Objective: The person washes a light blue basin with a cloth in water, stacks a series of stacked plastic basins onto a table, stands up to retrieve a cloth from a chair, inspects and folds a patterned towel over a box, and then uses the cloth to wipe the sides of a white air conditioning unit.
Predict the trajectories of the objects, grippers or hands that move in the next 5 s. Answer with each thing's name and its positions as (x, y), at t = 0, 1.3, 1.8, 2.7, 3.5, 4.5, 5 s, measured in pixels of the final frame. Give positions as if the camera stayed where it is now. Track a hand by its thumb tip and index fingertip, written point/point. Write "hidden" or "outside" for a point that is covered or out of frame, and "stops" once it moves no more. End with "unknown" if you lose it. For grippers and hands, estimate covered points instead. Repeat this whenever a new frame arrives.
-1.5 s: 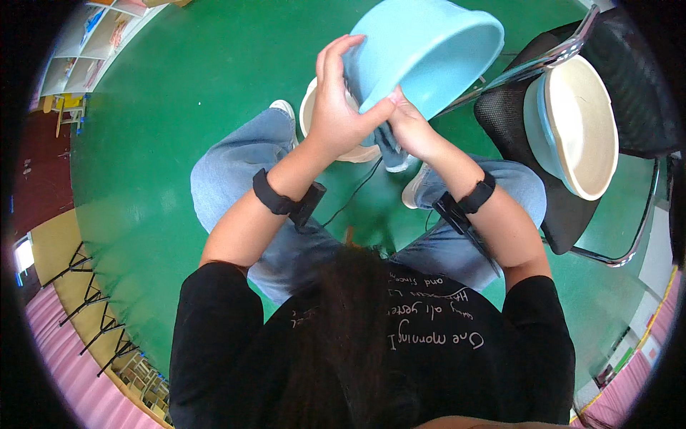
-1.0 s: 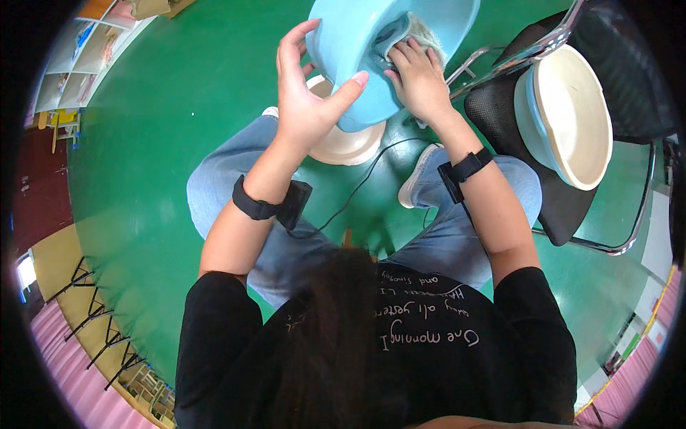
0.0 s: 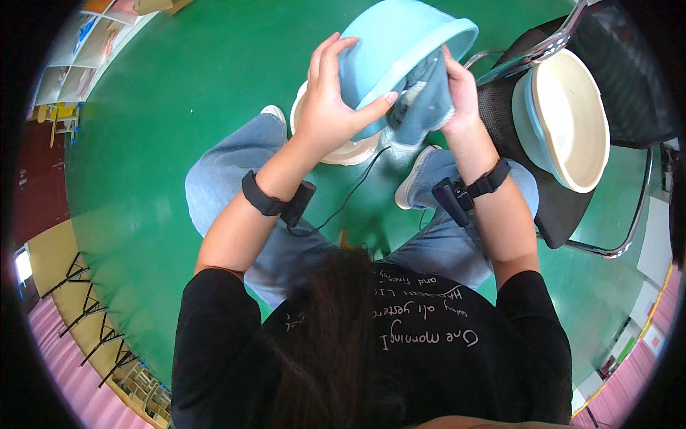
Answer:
light blue plastic basin: (402, 51) (379, 72) (397, 55) (410, 61) (379, 58) (411, 80) (383, 60)
blue-grey cloth: (420, 102) (358, 130) (405, 98) (382, 119) (391, 90) (380, 129) (382, 89)
left hand: (391, 101)/(352, 41) (373, 101)/(365, 51) (368, 120)/(341, 38) (385, 103)/(342, 41) (349, 61)/(311, 34) (386, 98)/(349, 52) (355, 69)/(316, 34)
right hand: (437, 49)/(419, 35) (411, 62)/(373, 55) (455, 49)/(414, 36) (399, 68)/(368, 62) (366, 123)/(354, 106) (385, 73)/(371, 60) (360, 122)/(347, 106)

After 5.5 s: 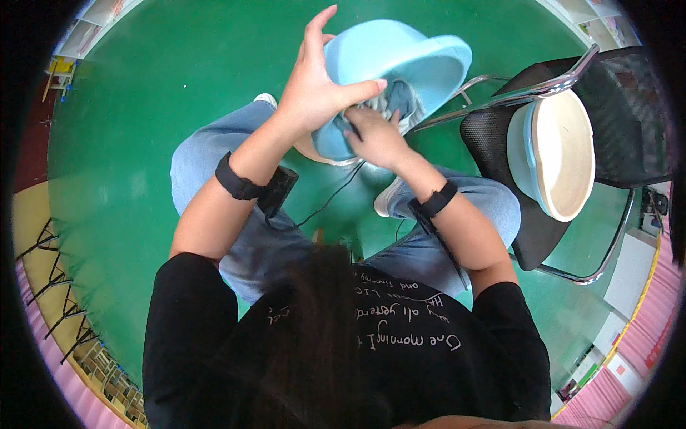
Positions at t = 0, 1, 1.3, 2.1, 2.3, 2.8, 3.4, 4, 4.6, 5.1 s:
light blue plastic basin: (392, 75) (341, 84) (343, 111) (317, 126) (299, 119) (354, 134) stops
blue-grey cloth: (388, 104) (427, 85) (433, 84) (411, 75) (402, 62) (422, 71) hidden hidden (433, 86) (411, 72)
cream plastic basin: (563, 154) (563, 154) (563, 154) (563, 154) (563, 154) (563, 154) (563, 154) (558, 168) (582, 178) hidden
left hand: (376, 84)/(329, 12) (318, 71)/(287, 66) (311, 76)/(302, 80) (289, 129)/(275, 116) (276, 120)/(260, 105) (451, 26)/(469, 19) (521, 132)/(540, 140) (527, 136)/(537, 141) (561, 124)/(574, 138) unknown
right hand: (350, 134)/(347, 117) (442, 64)/(429, 43) (453, 68)/(444, 52) (424, 65)/(414, 55) (418, 53)/(404, 41) (425, 67)/(418, 63) (417, 51)/(411, 47) (415, 46)/(414, 42) (420, 57)/(423, 54) (418, 75)/(419, 64)

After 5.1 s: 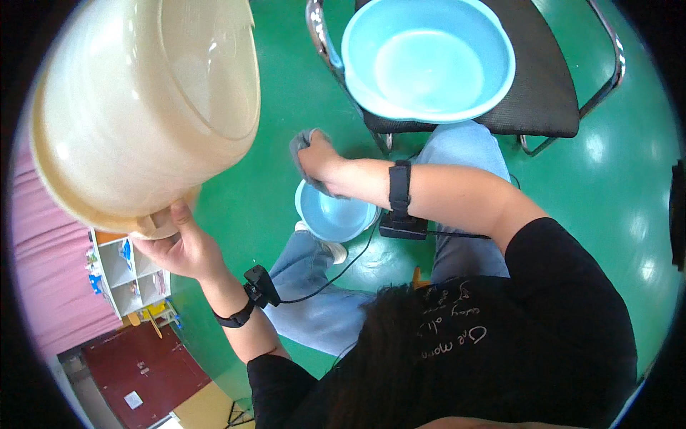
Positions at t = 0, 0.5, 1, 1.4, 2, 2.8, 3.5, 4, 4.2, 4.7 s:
blue-grey cloth: (303, 152) (319, 143) (289, 201) (325, 197) (308, 190) (293, 208) (348, 180) (359, 126) (351, 131) (337, 174)
cream plastic basin: (148, 113) (261, 204) (312, 237) (306, 229) (305, 232) (289, 254) (289, 207) (259, 249) (247, 262) (247, 244)
left hand: (175, 200)/(138, 202) (247, 201)/(242, 198) (266, 196)/(282, 185) (271, 187)/(291, 172) (269, 194)/(299, 180) (246, 194)/(267, 178) (303, 199)/(296, 185) (247, 239)/(240, 210) (218, 244)/(212, 212) (211, 228)/(207, 209)
right hand: (305, 151)/(303, 140) (308, 132)/(313, 120) (308, 230)/(294, 220) (293, 184)/(287, 165) (289, 183)/(282, 167) (316, 235)/(305, 233) (292, 119)/(291, 109) (302, 106)/(287, 117) (301, 113)/(284, 125) (307, 133)/(294, 145)

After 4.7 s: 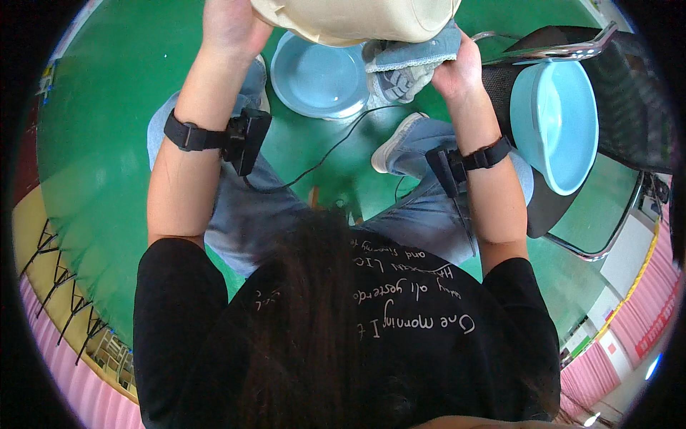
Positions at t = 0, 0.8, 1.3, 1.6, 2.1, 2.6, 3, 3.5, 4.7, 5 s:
blue-grey cloth: (407, 66) (385, 70) (398, 75) (397, 81) (389, 78) (400, 72) (415, 70) (426, 54) (409, 54) (400, 55)
cream plastic basin: (354, 17) (375, 9) (412, 22) (407, 19) (400, 9) (401, 18) (376, 24) (375, 37) (327, 37) (312, 18)
left hand: outside (390, 21)/outside (375, 3)/outside (386, 30)/outside (401, 50)/(409, 24) (384, 38)/(396, 13) (327, 21)/outside (354, 33)/(367, 30) outside outside
right hand: (444, 17)/(414, 4) (423, 30)/(390, 23) (437, 37)/(413, 22) (434, 38)/(411, 26) (431, 40)/(402, 29) (444, 37)/(416, 23) (436, 28)/(419, 25) (440, 20)/(433, 13) (419, 14)/(412, 8) (405, 27)/(399, 24)

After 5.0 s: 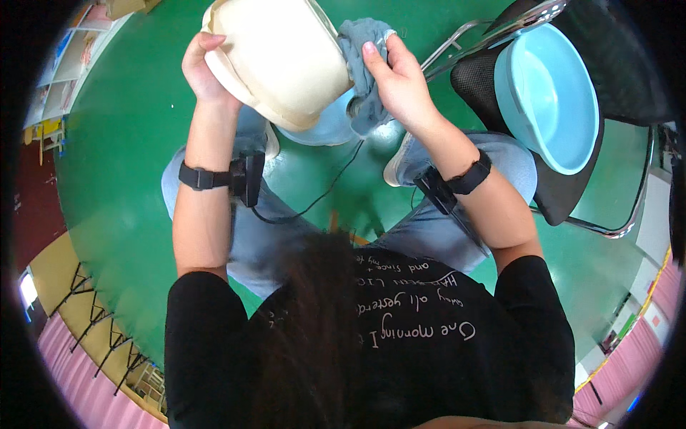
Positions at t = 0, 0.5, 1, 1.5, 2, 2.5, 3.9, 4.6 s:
blue-grey cloth: (366, 73) (395, 52) (399, 49) (370, 60) (364, 69) (374, 69) (385, 59) (390, 124)
cream plastic basin: (279, 59) (327, 63) (298, 72) (252, 62) (256, 57) (294, 53) (321, 97) (316, 118)
left hand: (208, 41)/(230, 12) (297, 76)/(322, 41) (215, 75)/(271, 8) (144, 76)/(186, 12) (175, 49)/(198, 10) (327, 69)/(333, 69) (337, 94)/(318, 77) (337, 98)/(321, 72)
right hand: (361, 45)/(358, 42) (408, 15)/(396, 3) (405, 8)/outside (376, 24)/(364, 22) (368, 36)/(353, 30) (385, 31)/(370, 23) (378, 35)/(374, 26) (332, 69)/(332, 90)

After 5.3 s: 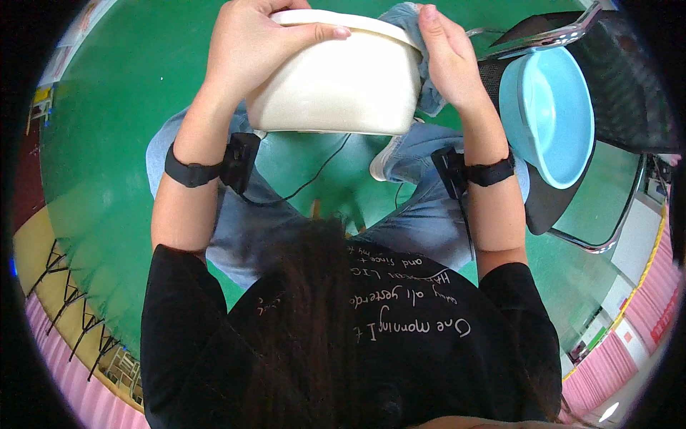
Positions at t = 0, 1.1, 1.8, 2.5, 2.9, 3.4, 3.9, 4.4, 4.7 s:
blue-grey cloth: (416, 48) (385, 43) (404, 22) (449, 44) (467, 43) (488, 39) (481, 57) (387, 39) (395, 41)
cream plastic basin: (334, 75) (362, 97) (354, 80) (352, 69) (354, 69) (358, 65) (356, 62) (368, 94) (358, 104)
left hand: (337, 35)/(308, 25) (366, 64)/(359, 55) (338, 21)/(326, 39) (293, 8)/(296, 29) outside/(263, 31) outside outside (351, 43)/(354, 35) (372, 77)/(360, 66)
right hand: (421, 15)/(399, 24) (385, 30)/(389, 42) (423, 11)/(422, 31) (480, 5)/(439, 10) (499, 1)/(457, 6) (509, 3)/outside (502, 3)/outside (396, 25)/(395, 37) (419, 13)/(406, 34)

